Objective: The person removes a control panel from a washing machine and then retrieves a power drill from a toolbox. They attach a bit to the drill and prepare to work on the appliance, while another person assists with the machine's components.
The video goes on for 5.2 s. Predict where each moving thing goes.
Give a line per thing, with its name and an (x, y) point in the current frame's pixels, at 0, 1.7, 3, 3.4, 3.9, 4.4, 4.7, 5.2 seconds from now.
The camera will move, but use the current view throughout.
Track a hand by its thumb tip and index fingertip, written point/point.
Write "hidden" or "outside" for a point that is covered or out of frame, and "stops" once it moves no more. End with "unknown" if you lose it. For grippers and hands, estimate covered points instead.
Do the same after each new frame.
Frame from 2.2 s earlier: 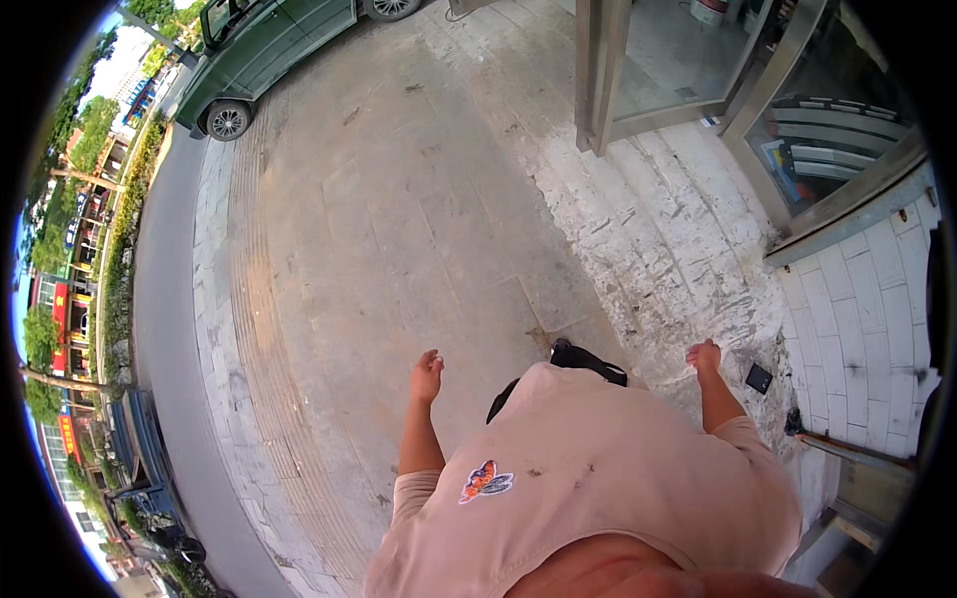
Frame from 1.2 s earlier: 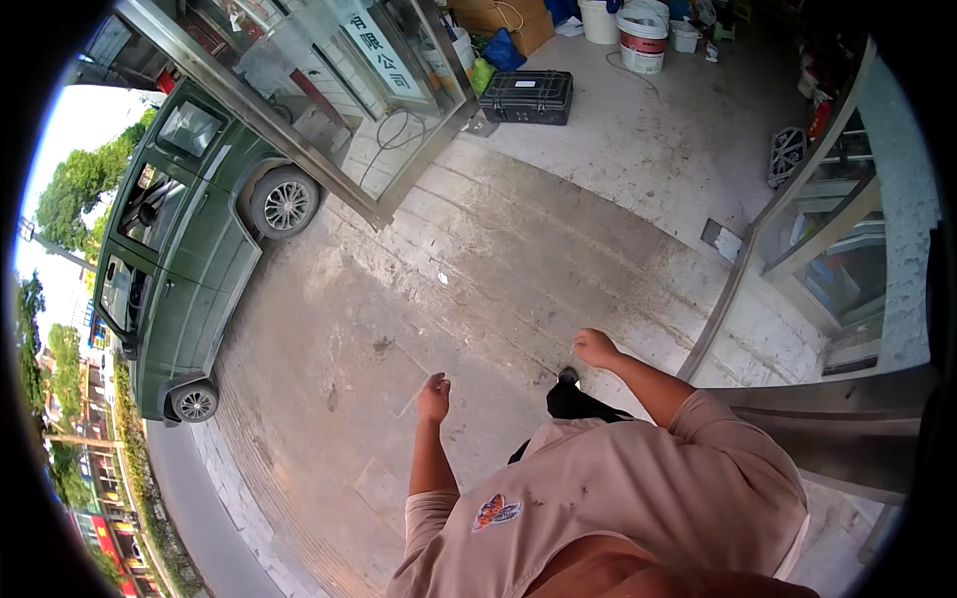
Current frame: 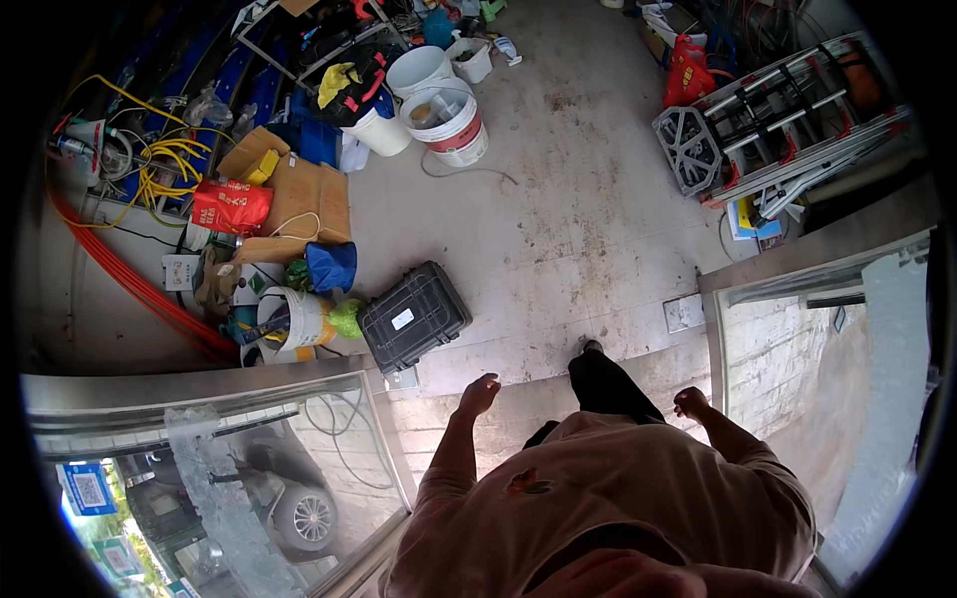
left hand: (496, 386)/(492, 377) outside outside outside outside outside outside outside
right hand: (674, 397)/(672, 402) outside outside outside outside outside outside outside

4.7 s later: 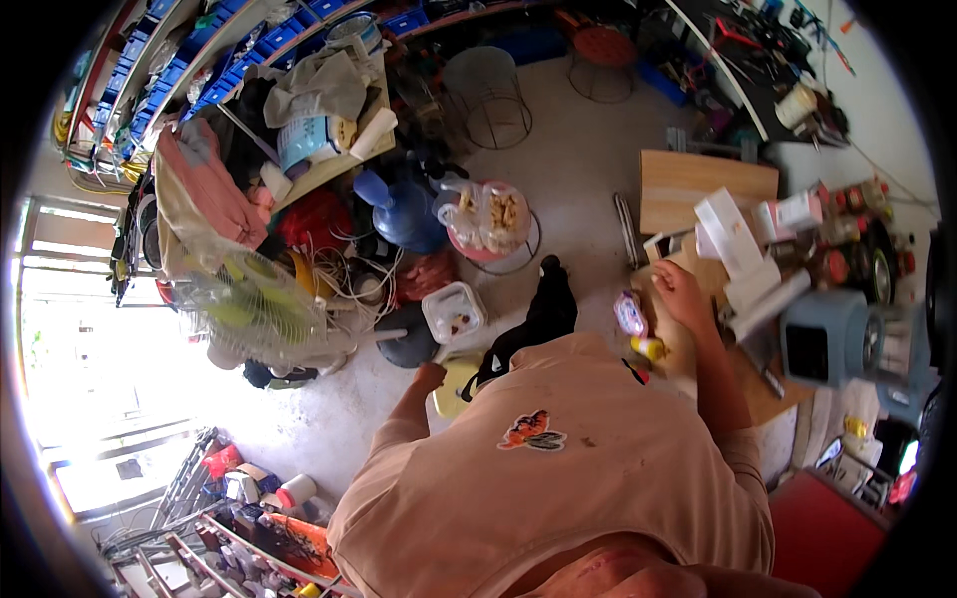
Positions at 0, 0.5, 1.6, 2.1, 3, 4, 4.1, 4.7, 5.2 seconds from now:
beige and gray tray: hidden hidden (397, 61) (397, 61) (397, 61) (501, 23) (515, 25) (521, 19) (521, 19)
left hand: (444, 380)/(440, 370) (469, 120)/(467, 120) (458, 54)/(458, 58) (488, 24)/(488, 29) (409, 59)/(411, 67) (508, 29)/(509, 33) (522, 30)/(524, 33) (438, 56)/(439, 61) (424, 62)/(424, 70)
right hand: (654, 279)/(656, 267) (653, 146)/(655, 145) (582, 3)/(585, 6) outside (510, 8)/(509, 11) (516, 5)/(516, 9) (518, 5)/(517, 9) (511, 8)/(509, 11) (426, 41)/(432, 43)

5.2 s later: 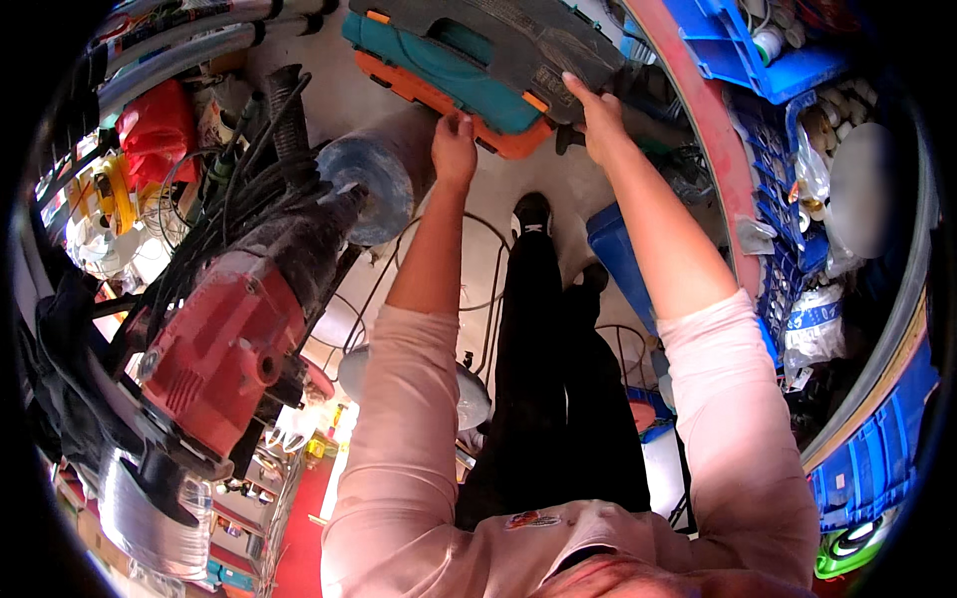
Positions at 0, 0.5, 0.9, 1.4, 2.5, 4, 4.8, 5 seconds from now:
teal tool case: (441, 72) (441, 72) (441, 72) (439, 80) (578, 323) (550, 550) (368, 559) (336, 554)
black tool case with orange latches: (508, 39) (590, 176) (639, 320) (648, 319) (595, 152) outside hidden hidden
left hand: (466, 116)/(455, 113) (494, 29)/(477, 3) (565, 1)/outside (489, 49)/(479, 30) (599, 375)/(593, 376) outside/(606, 595) (361, 588)/(356, 585) (344, 581)/(340, 577)
right hand: (561, 84)/(576, 89) (649, 289)/(649, 268) (679, 426)/(670, 403) (679, 419)/(666, 399) (670, 268)/(661, 251) outside/(563, 595) (373, 596)/(370, 593) (332, 586)/(331, 586)

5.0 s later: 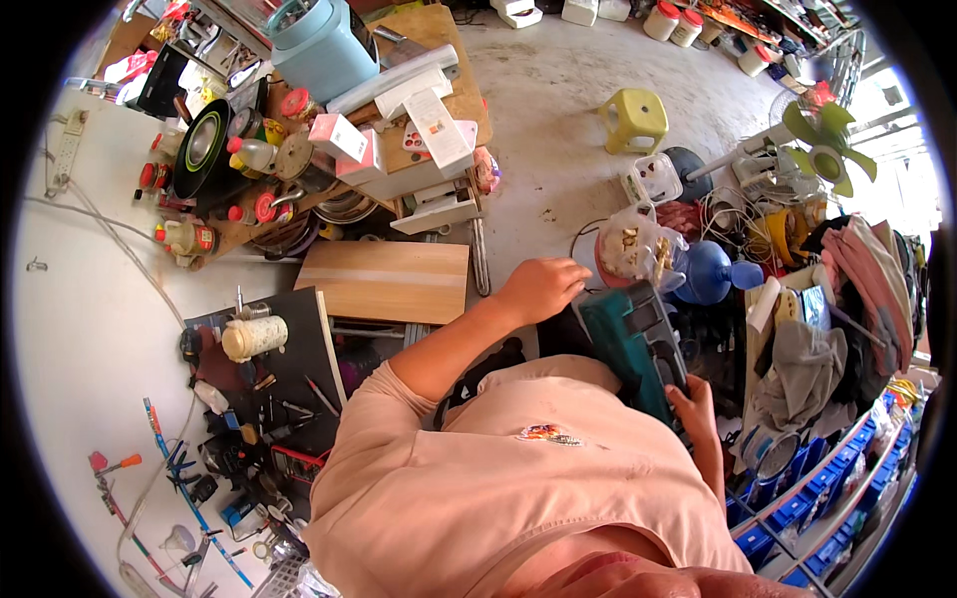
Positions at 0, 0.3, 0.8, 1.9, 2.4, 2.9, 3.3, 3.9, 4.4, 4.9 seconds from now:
teal tool case: (636, 351) (668, 214) (659, 61) (723, 34) (773, 59) (809, 107) (854, 134) (875, 161) (892, 183) (898, 201)
left hand: (581, 286)/(586, 276) (586, 184)/(589, 177) (557, 4)/(557, 2) outside outside (789, 17)/(786, 16) (833, 50)/(831, 50) (864, 89)/(862, 89) (878, 114)/(877, 114) (901, 150)/(900, 149)
right hand: (667, 388)/(671, 394) (697, 242)/(706, 253) (682, 62)/(692, 73) (725, 38)/(726, 39) (770, 55)/(768, 54) (807, 101)/(805, 102) (851, 127)/(851, 126) (878, 164)/(877, 165) (893, 182)/(892, 184) (900, 201)/(899, 202)

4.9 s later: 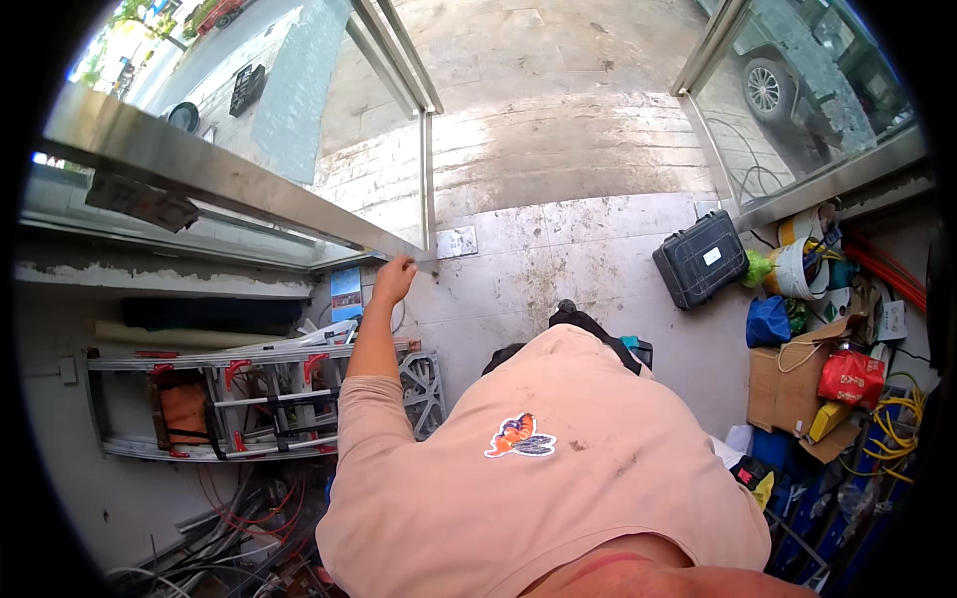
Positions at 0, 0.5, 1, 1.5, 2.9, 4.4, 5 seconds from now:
teal tool case: (636, 351) (650, 201) (611, 101) (586, 35) outside (240, 72) (215, 93)
left hand: (413, 270)/(411, 264) (407, 175)/(408, 180) (405, 10)/(403, 11) (447, 30)/(446, 34) (313, 55)/(314, 59) (188, 117)/(188, 120) (193, 126)/(194, 128)
right hand: (647, 408)/(649, 416) (666, 217)/(669, 226) (624, 99)/(630, 102) (573, 31)/(578, 32) outside (241, 66)/(243, 64) (213, 91)/(213, 90)

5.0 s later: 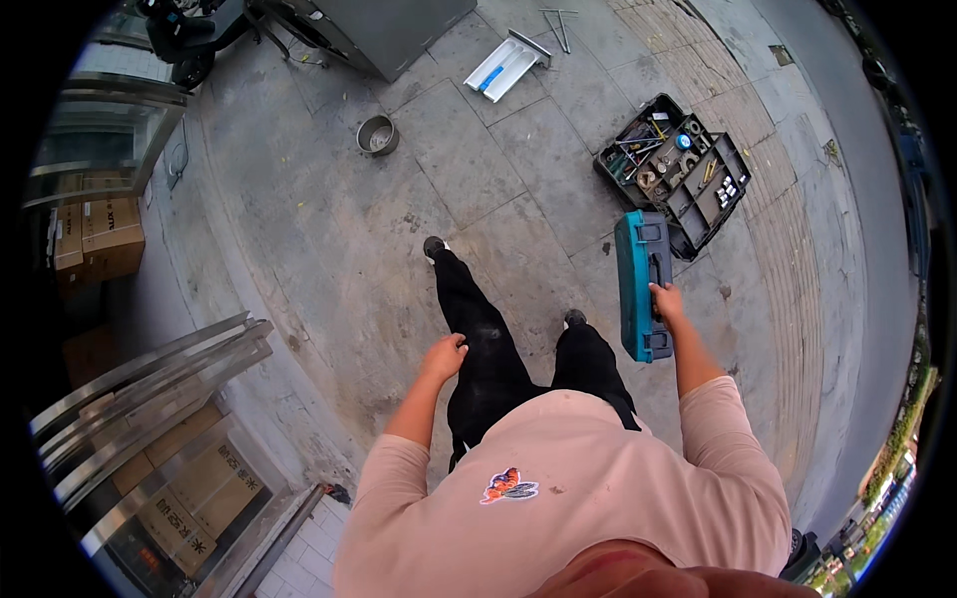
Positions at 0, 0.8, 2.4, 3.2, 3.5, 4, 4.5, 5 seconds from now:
teal tool case: (644, 284) (483, 167) (492, 190) (488, 185) (467, 169) stops
teal cordless drill: hidden hidden hidden hidden (508, 146) (511, 147) (532, 160) (552, 179)
left hand: (466, 349)/(463, 339) (467, 271)/(465, 264) unknown
right hand: (651, 286)/(655, 293) (501, 170)/(502, 175) (509, 219)/(519, 224) (485, 208)/(490, 211) (464, 207)/(466, 198) (531, 233)/(531, 233) (551, 208)/(552, 206) (549, 207)/(550, 207)

